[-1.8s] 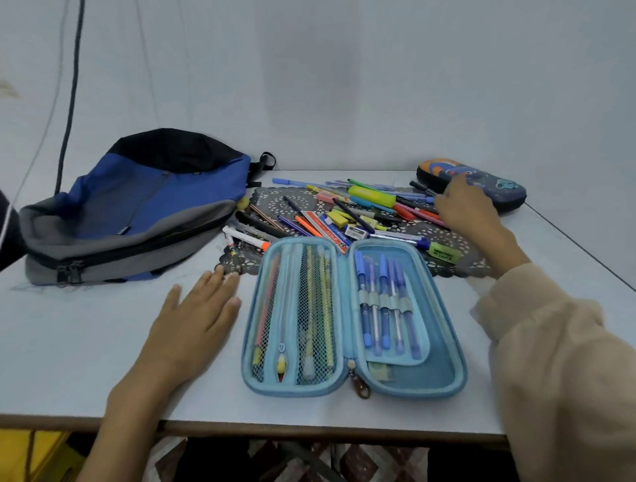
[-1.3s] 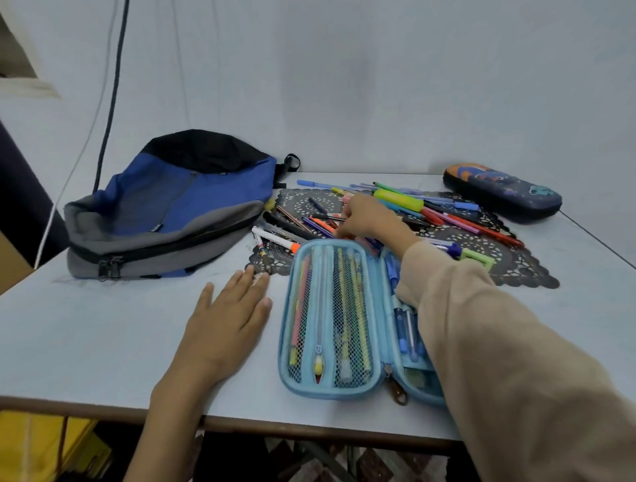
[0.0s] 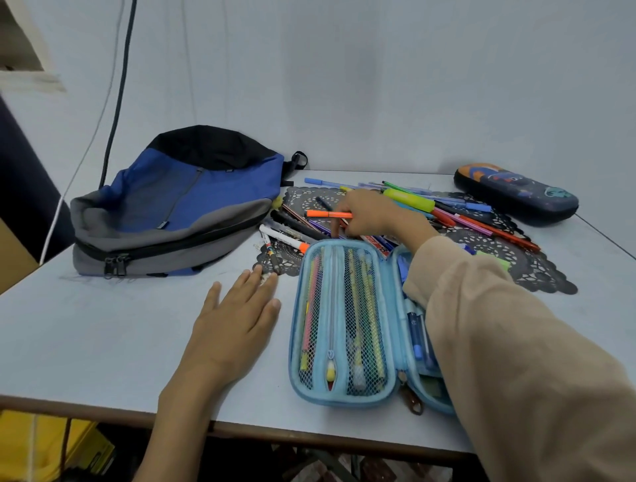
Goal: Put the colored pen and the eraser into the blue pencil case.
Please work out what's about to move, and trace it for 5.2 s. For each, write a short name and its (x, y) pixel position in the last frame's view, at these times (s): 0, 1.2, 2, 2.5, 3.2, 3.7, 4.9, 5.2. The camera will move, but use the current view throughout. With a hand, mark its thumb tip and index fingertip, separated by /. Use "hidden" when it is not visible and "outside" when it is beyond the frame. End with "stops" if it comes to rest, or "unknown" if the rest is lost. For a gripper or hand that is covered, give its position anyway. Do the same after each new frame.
bunch of colored pens: (340, 215) (355, 229) (330, 211) (323, 224) (394, 160) (485, 173) (466, 201) (476, 196)
left hand: (274, 299)/(275, 263) (275, 301)/(276, 264) (274, 298)/(275, 262) (270, 301)/(275, 262) (281, 299)/(287, 267) stops
right hand: (348, 227)/(333, 231) (374, 212)/(352, 217) (330, 212)/(321, 209) (336, 216)/(320, 219) (395, 163)/(392, 165) (471, 152)/(472, 175) (463, 204)/(466, 218) (461, 194)/(464, 208)

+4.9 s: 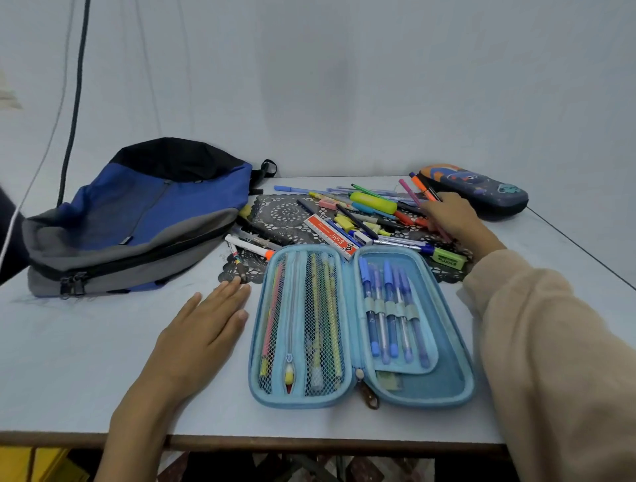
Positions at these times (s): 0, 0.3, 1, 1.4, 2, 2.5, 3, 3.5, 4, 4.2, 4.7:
bunch of colored pens: (427, 201) (435, 195) (406, 196) (406, 197) (410, 178) (434, 144) (391, 179) (377, 199) (362, 209) (371, 198) (399, 212)
right hand: (421, 204)/(426, 217) (418, 194)/(422, 208) (400, 201)/(406, 199) (399, 207)/(413, 202) (404, 181)/(410, 184) (422, 132)/(426, 139) (375, 179)/(385, 193) (357, 217)/(382, 216) (362, 219)/(375, 218) (369, 210)/(377, 212) (388, 242)/(387, 237)

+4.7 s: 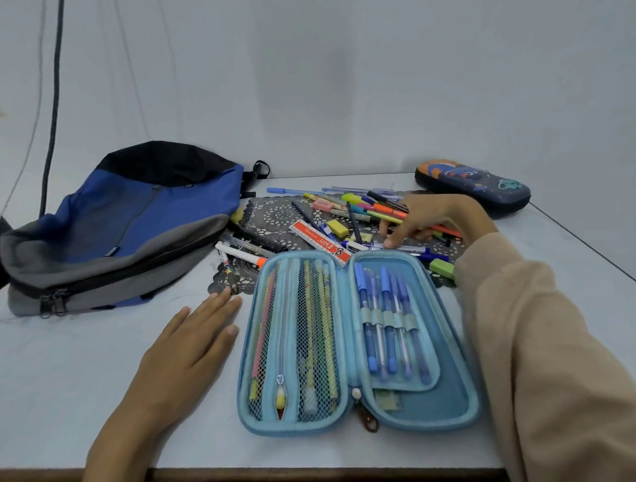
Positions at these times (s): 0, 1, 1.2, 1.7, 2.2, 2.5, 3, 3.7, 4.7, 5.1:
bunch of colored pens: (396, 213) (329, 219) (318, 226) (333, 215) (336, 207) (330, 199) (390, 139) (293, 228) (338, 229) (421, 239)
flat red and white box: (320, 242) (320, 242) (320, 242) (317, 238) (323, 229) (317, 245) stops
left hand: (230, 329)/(245, 297) (231, 330)/(246, 295) (230, 329)/(245, 294) (230, 329)/(244, 296) (230, 330)/(245, 295) (230, 330)/(245, 296) (234, 326)/(243, 293) (294, 266)/(303, 249) unknown
right hand: (385, 245)/(384, 239) (320, 251)/(321, 230) (316, 248)/(315, 230) (333, 241)/(343, 227) (329, 240)/(346, 221) (317, 217)/(334, 215) (364, 99)/(374, 139) (235, 229)/(274, 250) (276, 227)/(326, 247) (373, 217)/(410, 238)

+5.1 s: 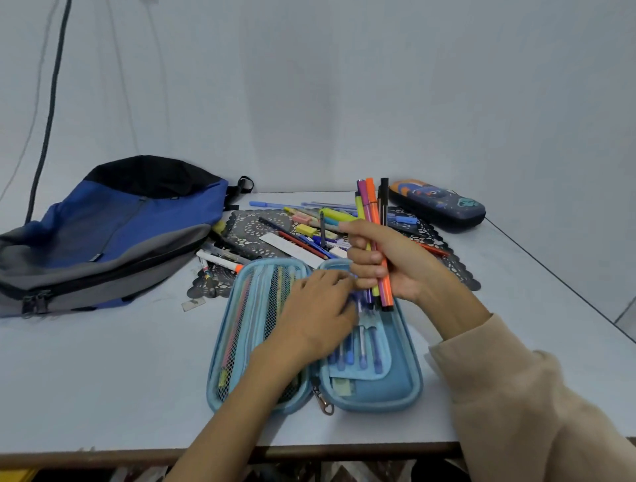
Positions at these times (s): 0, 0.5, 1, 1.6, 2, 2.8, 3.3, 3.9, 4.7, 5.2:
bunch of colored pens: (375, 244) (391, 244) (377, 265) (343, 318) (337, 324) (348, 335) (351, 340) stops
green eraser: (407, 275) (407, 275) (407, 275) (407, 275) (407, 275) (407, 275) (407, 275) (407, 275) (398, 270) (338, 273)
left hand: (356, 299)/(353, 295) (399, 307)/(372, 279) (330, 266)/(330, 267) (314, 258)/(304, 228) (315, 256)/(304, 227) (321, 258)/(311, 228) (326, 257)/(314, 227) (329, 256)/(315, 230) stops
right hand: (336, 226)/(366, 243) (357, 222)/(379, 238) (349, 228)/(358, 247) (342, 282)/(331, 291) (371, 265)/(349, 278) (337, 297)/(323, 264) (325, 309)/(320, 277) (327, 295)/(324, 277) (397, 271)/(391, 257) (341, 271)/(335, 265)

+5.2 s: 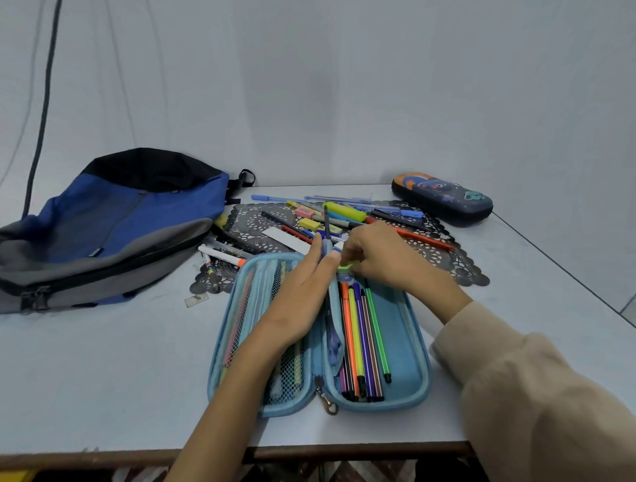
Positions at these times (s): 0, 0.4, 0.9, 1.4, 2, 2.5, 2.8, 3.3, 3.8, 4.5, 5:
white eraser: (345, 246) (345, 246) (345, 246) (365, 238) (366, 272) (371, 270) stops
small pale yellow eraser: hidden hidden hidden hidden hidden hidden hidden (339, 226) (359, 280) (365, 278) (371, 285)
right hand: (347, 266)/(340, 260) (336, 242)/(336, 236) (349, 244)/(339, 243) (355, 227)/(354, 222) (363, 270)/(368, 261) (344, 231)/(328, 227) (346, 228)/(351, 230) (342, 228)/(346, 227) (358, 283)/(355, 278) (359, 280)/(357, 269) (377, 304)/(363, 287)

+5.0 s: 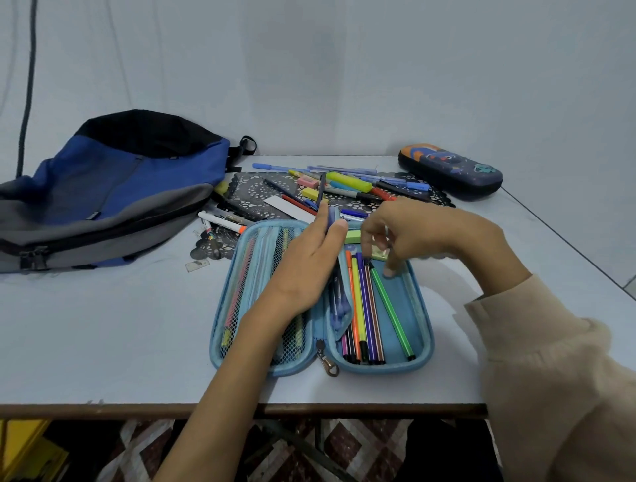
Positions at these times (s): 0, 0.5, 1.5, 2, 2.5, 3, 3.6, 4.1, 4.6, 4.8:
light blue pencil case: (321, 298) (321, 297) (322, 296) (320, 297) (321, 297) (320, 298) (319, 298) (315, 298) (305, 266) (311, 243)
yellow highlighter: (350, 182) (350, 182) (363, 179) (390, 246) (395, 285) (404, 317) stops
left hand: (342, 216)/(327, 193) (343, 216)/(328, 193) (342, 217)/(327, 194) (341, 216)/(325, 194) (342, 217)/(326, 193) (365, 225)/(345, 194) (362, 242)/(347, 206) (242, 253)/(247, 246) (301, 178)/(307, 175) (326, 158)/(336, 151)
right hand: (380, 273)/(367, 256) (372, 261)/(369, 253) (364, 177)/(372, 169) (353, 209)/(371, 204) (359, 248)/(380, 238) (364, 207)/(373, 226) (369, 200)/(369, 216) (363, 222)/(359, 226) (382, 245)/(375, 249) (385, 247)/(367, 253)

